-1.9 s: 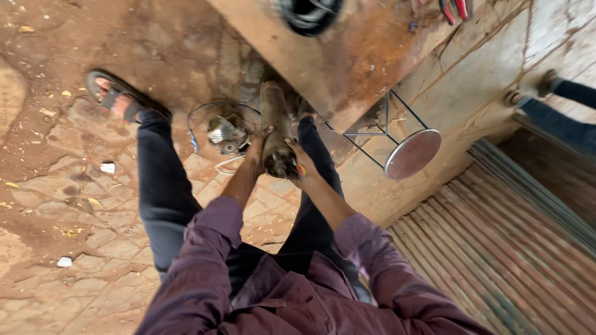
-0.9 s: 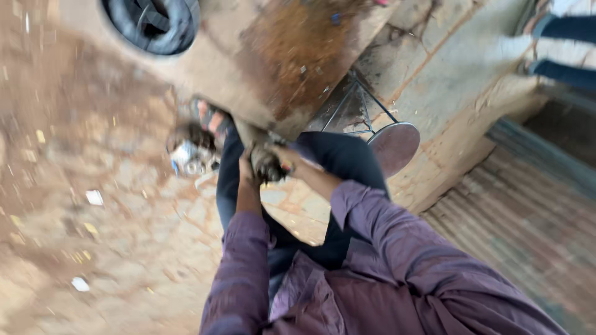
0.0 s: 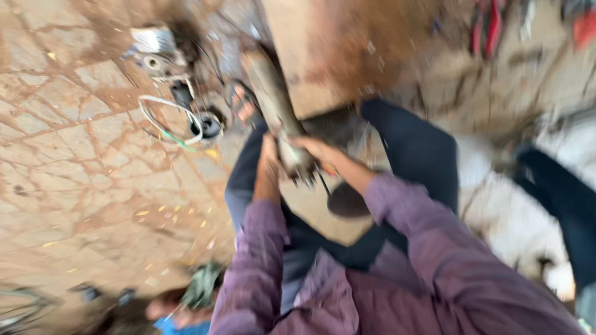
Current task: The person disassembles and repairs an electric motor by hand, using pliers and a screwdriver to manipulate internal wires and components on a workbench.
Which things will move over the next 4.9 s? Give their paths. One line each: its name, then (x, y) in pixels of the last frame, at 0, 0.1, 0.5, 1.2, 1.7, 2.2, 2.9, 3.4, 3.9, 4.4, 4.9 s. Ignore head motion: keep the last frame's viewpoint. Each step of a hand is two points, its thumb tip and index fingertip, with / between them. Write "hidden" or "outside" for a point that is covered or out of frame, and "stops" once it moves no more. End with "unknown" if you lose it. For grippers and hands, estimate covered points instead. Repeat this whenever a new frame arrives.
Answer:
cylindrical metal pump motor with coloured wires: (278, 114) (278, 111) (288, 131) (314, 137) (321, 129) (317, 130) (331, 138) (334, 134) (333, 131) (331, 128) (325, 134)
left hand: (278, 123)/(293, 131) (284, 122)/(288, 122) (284, 124)/(299, 125) (299, 107)/(304, 107) (298, 124)/(303, 124) (311, 124)/(309, 121) (318, 121)/(310, 133) (317, 125)/(317, 128) (313, 128)/(314, 128) (313, 122)/(311, 127) (308, 132)/(309, 132)
right hand: (289, 142)/(289, 152) (286, 144)/(288, 143) (289, 141)/(294, 141) (319, 118)/(304, 132) (325, 110)/(323, 134) (332, 110)/(321, 133) outside outside outside outside unknown

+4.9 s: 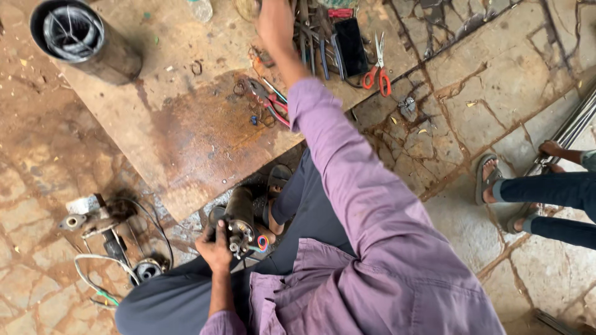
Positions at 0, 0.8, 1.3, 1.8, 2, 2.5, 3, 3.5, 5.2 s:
cylindrical metal pump motor with coloured wires: (239, 221) (242, 219) (242, 220) (244, 221) (245, 219) (245, 221) (247, 216) (248, 212) (251, 219)
left hand: (222, 221)/(226, 222) (227, 222)/(229, 220) (225, 221)/(228, 220) (227, 223)/(229, 221) (230, 219)/(232, 221) (227, 220)/(230, 217) (227, 220)/(229, 217) (232, 216)/(235, 213) (242, 219)/(243, 219)

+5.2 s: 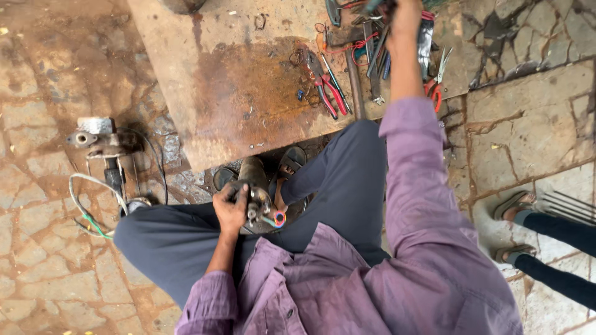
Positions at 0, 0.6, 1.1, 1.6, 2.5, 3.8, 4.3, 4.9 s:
cylindrical metal pump motor with coloured wires: (253, 189) (256, 183) (258, 178) (261, 177) (254, 175) (262, 193) (251, 185) (252, 183)
teal T-handle wrench: (377, 13) (310, 173) (297, 180) (279, 198) (258, 193) (292, 213) (284, 189) (276, 184)
left hand: (245, 186)/(245, 186) (243, 181)/(238, 159) (278, 200)/(243, 160) (279, 197)/(247, 159) (268, 177)/(243, 164) (280, 207)/(258, 181) (293, 189)/(284, 176) (284, 183)/(282, 175)
right hand: outside (307, 162)/(310, 165) (293, 168)/(300, 167) (268, 195)/(275, 183) (245, 192)/(261, 184) (276, 229)/(299, 181) (295, 212)/(260, 191) (299, 205)/(287, 207)

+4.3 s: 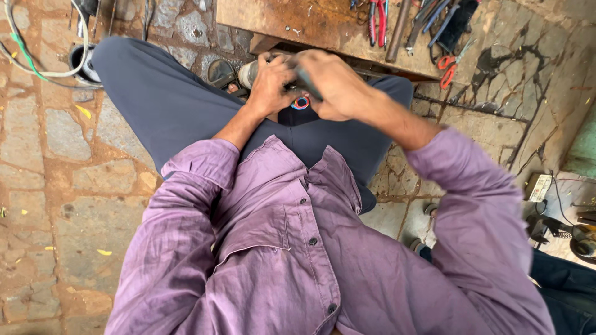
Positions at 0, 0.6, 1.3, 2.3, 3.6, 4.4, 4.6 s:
cylindrical metal pump motor with coloured wires: (265, 76) (265, 77) (269, 79) (268, 78) (274, 75) (282, 82) (280, 82)
teal T-handle wrench: (304, 82) (295, 78) (297, 87) (299, 77) (306, 74) (300, 64) (295, 74)
left hand: (303, 97)/(301, 78) (296, 89)/(298, 79) (295, 89)/(298, 77) (298, 91)/(299, 80) (294, 87)/(298, 79) (290, 83)/(292, 71) (289, 83)/(289, 69)
right hand: (312, 100)/(293, 57) (315, 98)/(306, 93) (315, 95)/(304, 83) (319, 98)/(305, 75) (298, 95)/(319, 92) (307, 75)/(309, 48) (311, 96)/(303, 58)

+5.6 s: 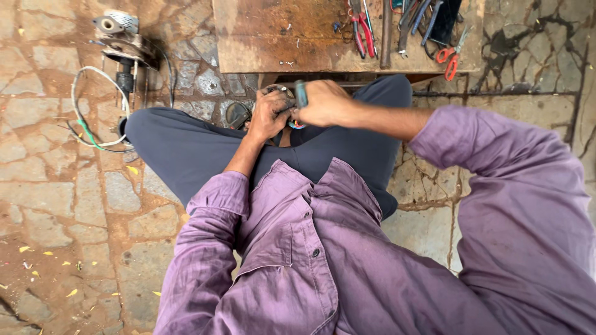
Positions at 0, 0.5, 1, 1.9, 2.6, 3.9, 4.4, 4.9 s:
teal T-handle wrench: (298, 96) (304, 97) (286, 105) (293, 110) (298, 102) (291, 97) (297, 99) (281, 102)
right hand: (295, 119)/(311, 108) (296, 110)/(310, 106) (302, 110)/(297, 101) (317, 126)/(278, 87) (285, 118)/(299, 63) (312, 110)/(306, 97) (291, 119)/(330, 109) (296, 104)/(275, 85)

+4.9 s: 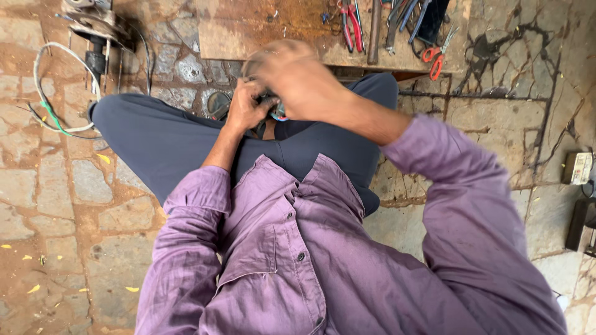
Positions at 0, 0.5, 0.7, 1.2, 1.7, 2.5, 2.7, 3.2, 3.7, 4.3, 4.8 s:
cylindrical metal pump motor with coloured wires: (263, 100) (258, 96) (259, 97) (263, 102) (267, 103) (274, 97) (280, 97) (280, 99) (274, 104) stops
teal T-handle wrench: (265, 91) (271, 92) (274, 93) (271, 87) (268, 92) (278, 87) (277, 79) (287, 72) (272, 49) (268, 50) (241, 55)
left hand: (272, 103)/(273, 91) (269, 104)/(274, 92) (272, 104)/(272, 93) (276, 99)/(274, 92) (267, 101)/(267, 95) (274, 93)/(271, 87) (274, 92)/(276, 83) (282, 90)/(282, 74) (276, 90)/(278, 74) (266, 77)/(257, 66) (248, 56)/(255, 56)
right hand: (282, 95)/(259, 72) (273, 118)/(271, 113) (288, 113)/(271, 83) (301, 68)/(276, 58) (301, 93)/(300, 83) (288, 101)/(288, 88) (286, 100)/(284, 87) (284, 101)/(281, 88) (282, 69)/(273, 69) (269, 73)/(263, 71) (264, 105)/(261, 107)

